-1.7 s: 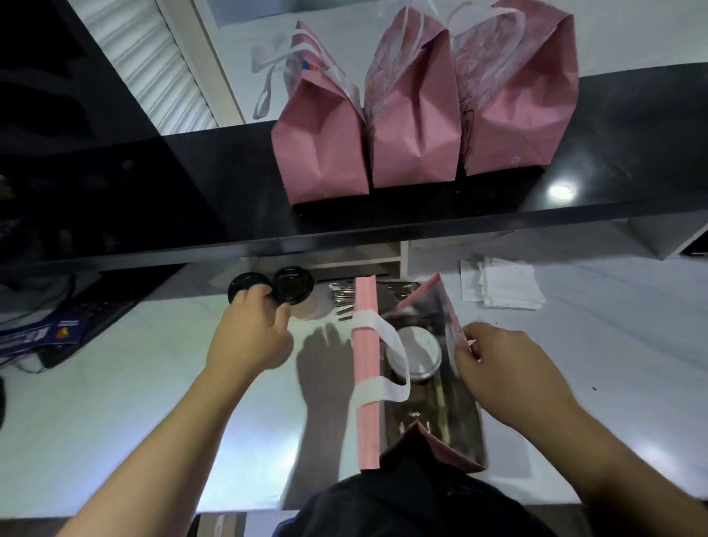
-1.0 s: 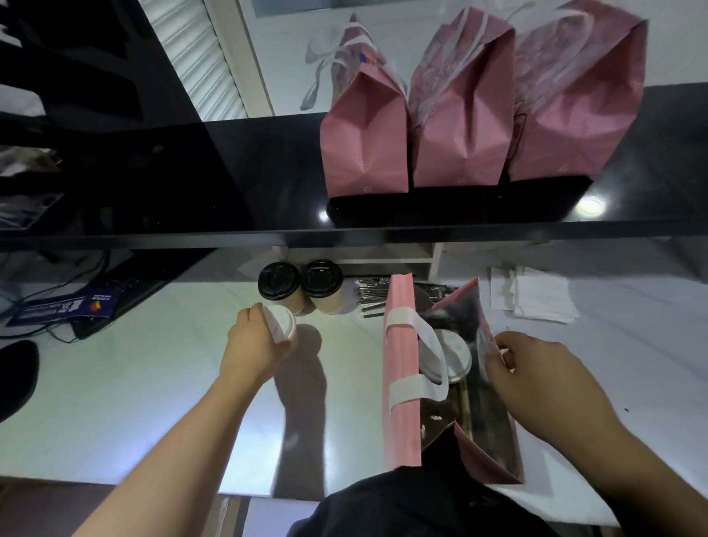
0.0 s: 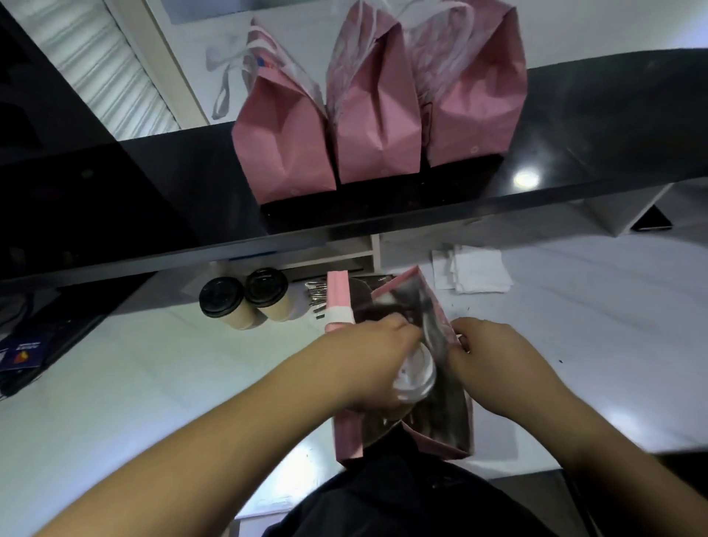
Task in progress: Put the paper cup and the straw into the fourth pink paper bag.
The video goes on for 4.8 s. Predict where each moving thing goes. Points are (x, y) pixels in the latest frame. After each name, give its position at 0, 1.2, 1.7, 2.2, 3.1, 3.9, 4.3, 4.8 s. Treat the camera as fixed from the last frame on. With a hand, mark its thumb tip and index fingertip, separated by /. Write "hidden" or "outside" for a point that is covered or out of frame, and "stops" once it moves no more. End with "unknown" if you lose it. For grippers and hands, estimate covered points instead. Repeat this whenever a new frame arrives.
pink paper bag with white handles: (415, 371) (387, 359) (387, 350) (421, 350) (417, 350) stops
paper cup with white lid: (414, 373) (415, 411) (416, 410) (422, 383) stops
wrapped dark straws: hidden hidden hidden (338, 300) (348, 312) (339, 285) (316, 265) (359, 257)
left hand: (420, 393)/(421, 337) (392, 395)/(423, 373) (398, 394)/(426, 375) (309, 308)/(313, 310) (319, 322)/(329, 323) (312, 298)/(322, 302) (286, 283)/(294, 284) (327, 279)/(338, 275)
right hand: (450, 338)/(454, 357) (454, 338)/(457, 352) (458, 332)/(462, 350) (480, 315)/(484, 338) (470, 317)/(475, 342) (464, 313)/(471, 340) (455, 306)/(467, 336) (462, 311)/(474, 337)

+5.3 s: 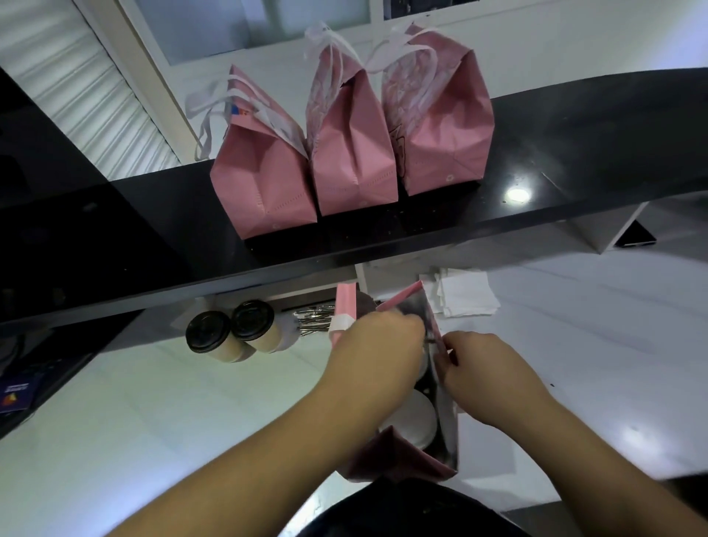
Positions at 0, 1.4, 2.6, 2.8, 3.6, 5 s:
pink paper bag with white handles: (407, 404) (378, 392) (376, 376) (375, 371) (376, 362) (373, 370)
white paper napkin: (468, 291) (468, 291) (468, 291) (456, 285) (464, 288) (452, 271)
left hand: (400, 338)/(404, 342) (311, 380)/(312, 390) (323, 312)/(325, 312) (320, 313)/(322, 315) (318, 308)/(325, 309) (314, 306)/(322, 307)
right hand: (442, 348)/(449, 368) (432, 298)/(420, 295) (459, 294)/(462, 300) (461, 296)/(462, 284) (486, 274)/(484, 284) (457, 259)/(453, 259)

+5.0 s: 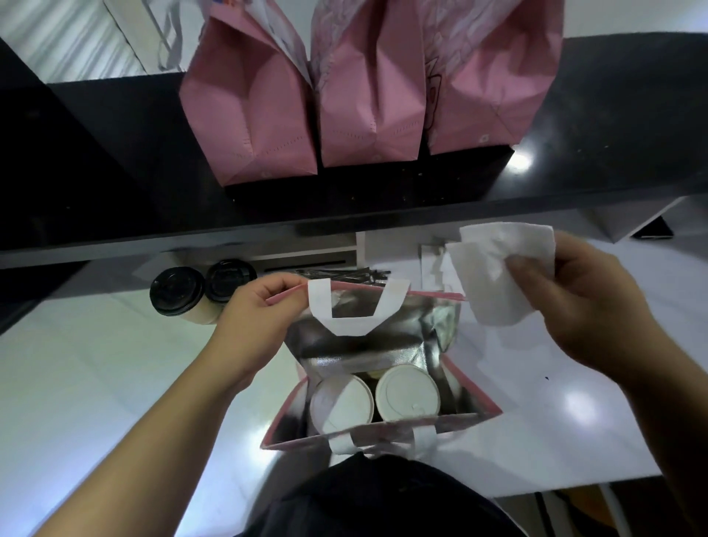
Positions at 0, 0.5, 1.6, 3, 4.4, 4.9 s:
pink paper bag with white handles: (378, 371) (363, 392) (375, 396) (375, 390) stops
white paper napkin: (500, 271) (353, 351) (381, 408) hidden hidden hidden
left hand: (313, 289)/(321, 288) (314, 284)/(322, 286) (294, 365)/(278, 311) (308, 372)/(294, 325) (293, 377)/(309, 368) (293, 378)/(324, 360)
right hand: (508, 256)/(502, 255) (387, 354)/(362, 340) (458, 442)/(444, 375) (443, 356)/(430, 325) (460, 357)/(453, 348) (445, 356)/(430, 341)

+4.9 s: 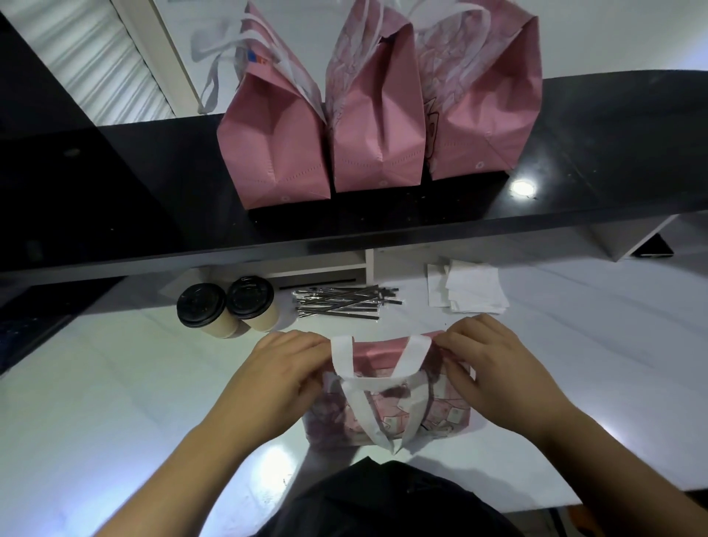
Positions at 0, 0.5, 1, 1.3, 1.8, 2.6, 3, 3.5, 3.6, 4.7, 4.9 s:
pink paper bag with white handles: (387, 391) (389, 403) (391, 395) (388, 393) (387, 394) (393, 400) (496, 380) outside outside (629, 52) (657, 43)
left hand: (307, 378)/(336, 363) (365, 359)/(360, 360) (360, 370)/(361, 368) (334, 370)/(337, 367) (308, 359)/(320, 348) (321, 336)/(339, 329) (419, 296)/(441, 270) (663, 184)/(682, 142) (699, 150)/(692, 111) (628, 90)/(595, 57) (653, 92)/(618, 54)
right hand: (449, 359)/(434, 345) (399, 355)/(402, 361) (436, 365)/(434, 365) (451, 368)/(449, 362) (469, 365)/(464, 360) (450, 368)/(430, 370) (587, 333)/(581, 356) outside outside outside outside/(675, 30)

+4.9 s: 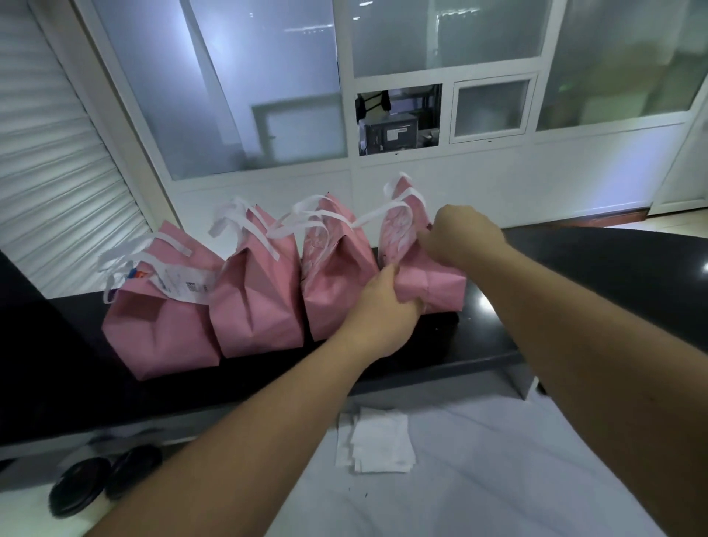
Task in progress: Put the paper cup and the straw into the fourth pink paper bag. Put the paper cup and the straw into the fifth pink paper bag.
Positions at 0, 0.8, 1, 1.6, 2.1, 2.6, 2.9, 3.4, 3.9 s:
left hand: (421, 293)/(403, 261) outside/(501, 500) outside unknown
right hand: (420, 212)/(442, 242) outside outside unknown

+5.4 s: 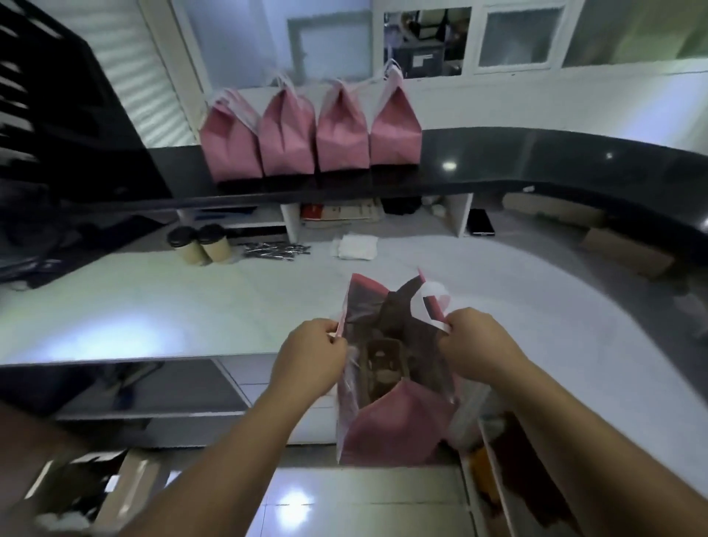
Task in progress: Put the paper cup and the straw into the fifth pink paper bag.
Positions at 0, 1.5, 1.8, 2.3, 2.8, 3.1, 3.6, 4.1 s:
pink paper bag with white handles: (395, 374) (273, 275) (275, 278) (276, 277) (277, 281) (272, 278) (277, 274) (276, 272)
paper cup with black lid: (215, 242) (215, 242) (217, 240) (225, 245) (231, 214) (277, 257) (295, 265) (294, 273)
left hand: (340, 333)/(348, 338) (206, 225)/(205, 231) (212, 238)/(206, 225) (219, 241)/(209, 224) (202, 204)/(209, 171) (248, 250)/(262, 224) (268, 256)/(283, 236) (269, 264)/(283, 245)
right hand: (448, 336)/(444, 342) (266, 229)/(267, 240) (266, 230)/(270, 245) (266, 230)/(267, 244) (269, 229)/(271, 242) (270, 231)/(269, 240) (279, 231)/(279, 242) (278, 232)/(276, 242)

